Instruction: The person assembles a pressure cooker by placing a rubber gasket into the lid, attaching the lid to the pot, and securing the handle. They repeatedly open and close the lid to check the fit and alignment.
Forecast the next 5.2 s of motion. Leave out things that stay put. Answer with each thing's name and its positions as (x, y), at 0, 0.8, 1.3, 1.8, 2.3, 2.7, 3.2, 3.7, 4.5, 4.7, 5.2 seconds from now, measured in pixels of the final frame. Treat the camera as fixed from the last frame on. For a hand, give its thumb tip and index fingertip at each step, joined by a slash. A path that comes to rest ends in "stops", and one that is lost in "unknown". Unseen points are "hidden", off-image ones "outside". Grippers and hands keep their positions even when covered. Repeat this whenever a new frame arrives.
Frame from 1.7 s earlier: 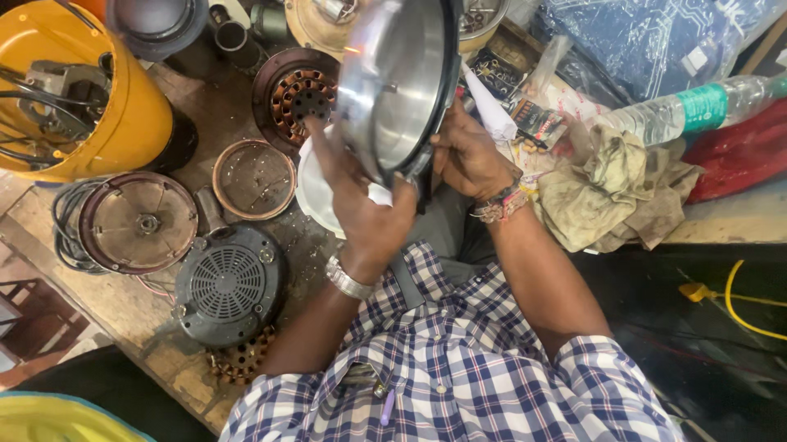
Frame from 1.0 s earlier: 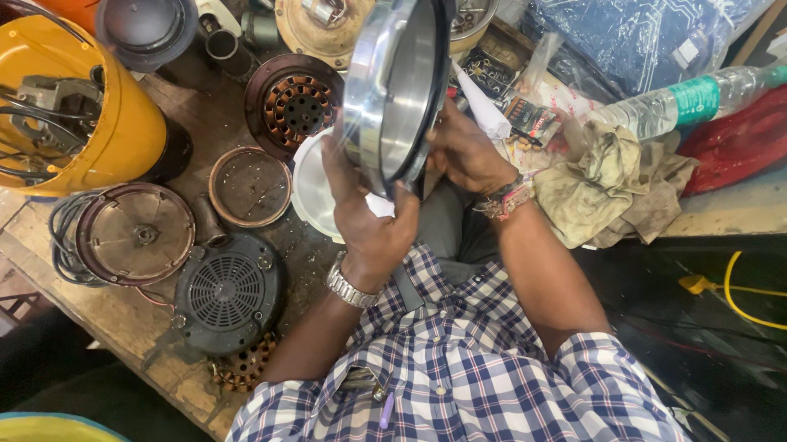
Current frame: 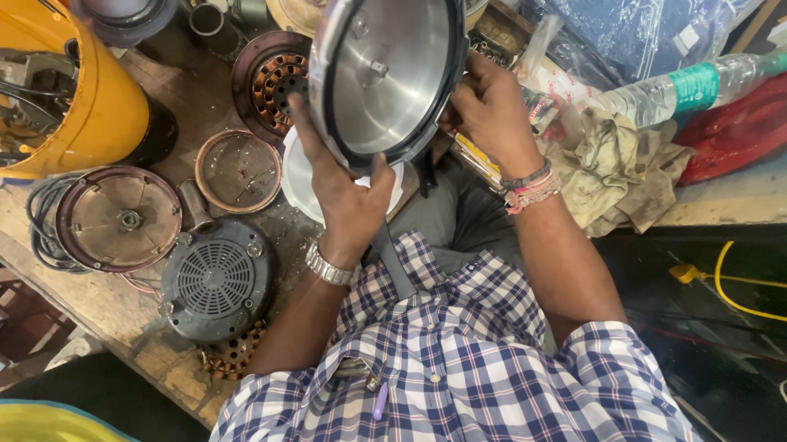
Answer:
steel pressure cooker lid with black handle: (387, 74) (396, 71) (393, 70) (350, 88) (432, 89) (503, 81) (521, 140) (481, 151) (453, 175) (458, 236) (469, 250)
aluminium pressure cooker pot with black handle: (314, 178) (314, 178) (314, 178) (314, 178) (314, 178) (287, 195) (334, 73) (303, 61) (307, 70) (294, 84) (311, 102)
black rubber gasket ring: (393, 76) (402, 74) (401, 73) (350, 88) (435, 84) (503, 81) (521, 140) (481, 151) (453, 175) (458, 236) (469, 250)
left hand: (379, 161)/(290, 108) (368, 145)/(305, 106) (366, 144)/(305, 112) (337, 120)/(287, 84) (355, 257)/(348, 262) (396, 255)/(395, 225) (389, 169)/(393, 140) (371, 153)/(374, 123) (366, 160)/(370, 129) (356, 168)/(368, 141) (286, 158)/(324, 149)
right hand: (453, 88)/(440, 70) (414, 151)/(421, 127) (410, 157)/(422, 122) (415, 184)/(436, 140) (463, 186)/(488, 143) (489, 180)/(496, 157) (473, 213)/(472, 200) (453, 224)/(451, 210) (464, 247)/(459, 252) (508, 288)/(519, 311) (526, 294)/(543, 279)

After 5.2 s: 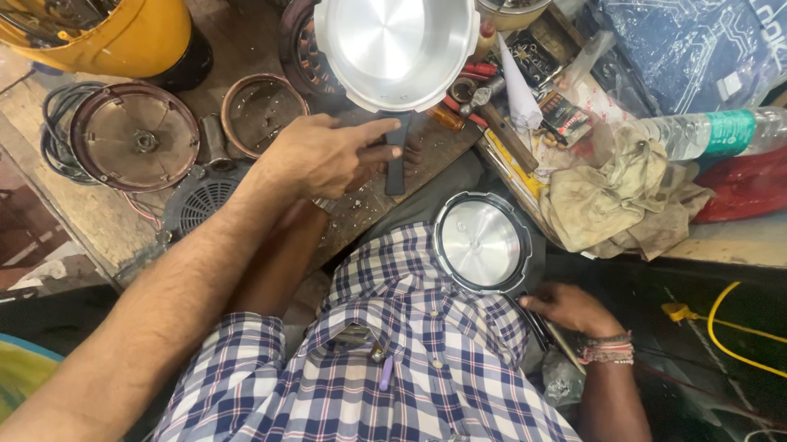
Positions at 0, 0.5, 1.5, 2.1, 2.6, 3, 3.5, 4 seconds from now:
aluminium pressure cooker pot with black handle: (396, 39) (393, 44) (397, 59) (410, 48) (401, 47) (399, 46) (398, 46) (392, 31)
ball-peen hammer with wooden handle: (504, 129) (504, 129) (518, 113) (600, 78) (640, 58) hidden (548, 63) (577, 75)
left hand: (326, 110)/(364, 111) (358, 168)/(391, 123) (434, 191)/(448, 184) (383, 134)/(405, 154) (378, 138)/(398, 157) (376, 137)/(399, 156) (379, 140)/(394, 161) (388, 133)/(384, 148)
right hand: (522, 301)/(540, 291) (521, 260)/(536, 249) (509, 135)/(511, 109) (517, 127)/(542, 89) (540, 137)/(595, 93) (536, 174)/(590, 133) (508, 142)/(541, 101) (535, 143)/(582, 111)

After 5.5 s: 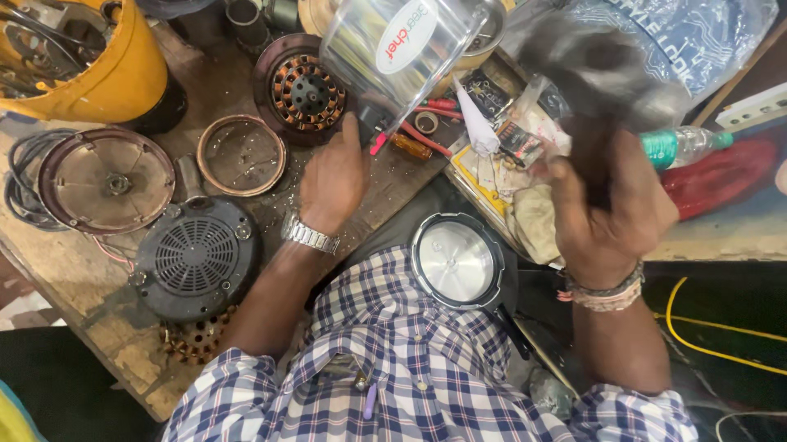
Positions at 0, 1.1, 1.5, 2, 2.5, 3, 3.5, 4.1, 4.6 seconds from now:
steel pressure cooker lid with black handle: (456, 262) (456, 262) (456, 262) (456, 262) (456, 262) (452, 266) (525, 163) (348, 145) (343, 149)
aluminium pressure cooker pot with black handle: (406, 43) (395, 63) (395, 70) (379, 78) (369, 160) (364, 157) (363, 157) (374, 168) (367, 168)
black rubber gasket ring: (456, 262) (456, 262) (456, 262) (456, 262) (456, 262) (452, 266) (522, 163) hidden hidden
ball-peen hammer with wooden handle: (596, 104) (471, 216) (470, 216) (493, 180) (540, 150) (534, 162) stops
left hand: (362, 153)/(346, 116) (399, 163)/(370, 134) (401, 168)/(378, 136) (395, 181)/(370, 153) (387, 246)/(370, 240) (388, 233)/(377, 231) (389, 228)/(391, 223) (402, 240)/(409, 234) (409, 241)/(415, 237)
right hand: (560, 155)/(612, 117) (465, 240)/(479, 209) (464, 240)/(477, 212) (500, 207)/(511, 183) (548, 171)/(549, 150) (479, 326)/(504, 294) (520, 276)/(547, 244) (429, 212)/(437, 168) (419, 221)/(430, 173)

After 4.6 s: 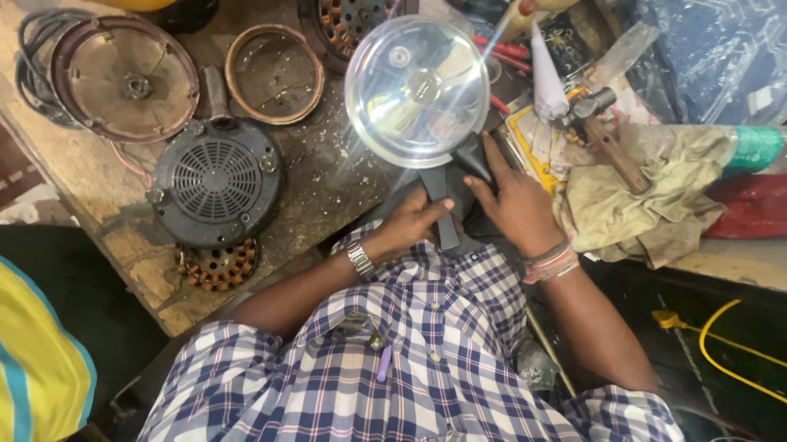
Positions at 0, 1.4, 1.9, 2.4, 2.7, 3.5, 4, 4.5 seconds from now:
steel pressure cooker lid with black handle: (418, 90) (410, 103) (414, 100) (411, 102) (414, 95) (474, 43) (466, 48) (496, 58)
aluminium pressure cooker pot with black handle: (418, 117) (405, 124) (407, 124) (404, 123) (406, 115) (471, 131) (448, 142) (467, 149)
ball-peen hammer with wooden handle: (607, 138) (607, 138) (607, 138) (607, 138) (607, 138) (607, 138) (607, 138) (596, 123)
left hand: (449, 205)/(454, 202) (395, 33)/(368, 49) (400, 34)/(366, 46) (399, 37)/(366, 50) (386, 24)/(363, 24) (418, 169)/(383, 45) (417, 174)/(358, 57) (420, 179)/(376, 65)
right hand: (465, 186)/(489, 135) (490, 168)/(517, 115) (497, 163)/(529, 108) (501, 158)/(523, 115) (507, 130)/(515, 83) (422, 202)/(438, 169) (419, 209)/(427, 185) (596, 151)/(606, 129)

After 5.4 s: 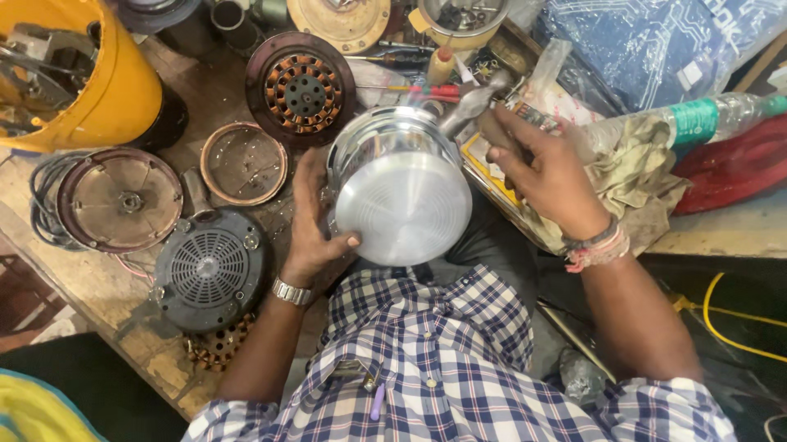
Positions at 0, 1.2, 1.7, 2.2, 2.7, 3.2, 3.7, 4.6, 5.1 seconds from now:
steel pressure cooker lid with black handle: (391, 125) (383, 115) (412, 78) (386, 60) (382, 105) (408, 125) (413, 153) (418, 163) (384, 86)
aluminium pressure cooker pot with black handle: (401, 199) (357, 193) (366, 134) (357, 139) (381, 188) (411, 213) (419, 232) (429, 241) (356, 157)
ball-peen hammer with wooden handle: (489, 123) (511, 144) (508, 165) (485, 168) (534, 146) (541, 87) (460, 139) (402, 148) (549, 165)
left hand: (355, 239)/(303, 150) (322, 172)/(345, 162) (294, 145)/(311, 127) (286, 157)/(309, 136) (322, 156)/(328, 144) (340, 160)/(346, 146) (357, 167)/(360, 156) (366, 174)/(366, 161) (287, 160)/(309, 144)
right hand: (512, 136)/(519, 97) (514, 175)/(526, 138) (505, 191)/(521, 155) (482, 192)/(505, 157) (523, 181)/(557, 127) (544, 131)/(555, 79) (498, 167)/(485, 116) (459, 150)/(414, 119) (564, 182)/(569, 157)

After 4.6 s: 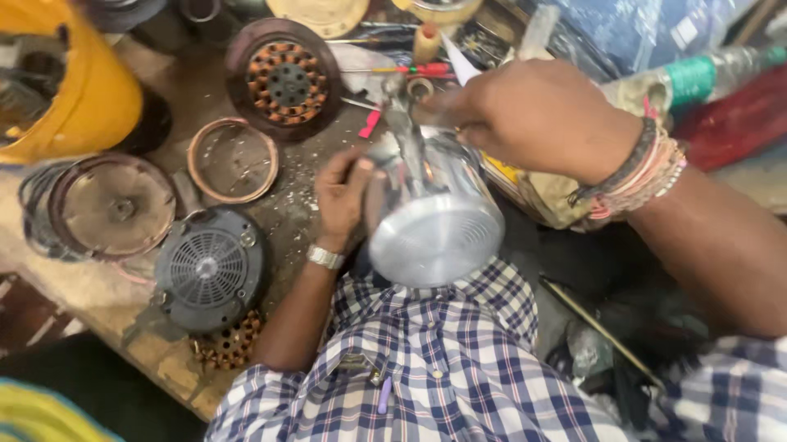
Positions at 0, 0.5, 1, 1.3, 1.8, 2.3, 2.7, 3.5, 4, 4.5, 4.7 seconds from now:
steel pressure cooker lid with black handle: (418, 145) (381, 64) (425, 123) (389, 138) (363, 144) (365, 146) (421, 71) (407, 104) (443, 86) (361, 130) (363, 140)
aluminium pressure cooker pot with black handle: (433, 223) (354, 139) (349, 154) (373, 173) (360, 169) (360, 168) (355, 153) (286, 185) (286, 185) (360, 166) (362, 167)
black rubber gasket ring: hidden hidden hidden hidden hidden hidden hidden (399, 109) (142, 172) (181, 198) (181, 198)
ball-peen hammer with wooden handle: (416, 120) (553, 145) (544, 172) stops
left hand: (365, 156)/(365, 143) (282, 144)/(305, 127) (357, 166)/(377, 157) (387, 224)/(414, 226) (388, 217)/(403, 214) (388, 220)/(393, 226) (366, 222)/(352, 206) (438, 195)/(440, 174) (208, 205)/(201, 192) (393, 258)/(396, 256) (404, 258)/(407, 254)
right hand: (464, 128)/(418, 96) (566, 163)/(570, 137) (430, 250)/(414, 242) (417, 244)/(448, 200) (401, 233)/(422, 190) (415, 228)/(428, 182) (433, 219)/(436, 182) (429, 224)/(427, 230) (456, 195)/(467, 178) (421, 208)/(433, 163) (419, 220)/(433, 175)

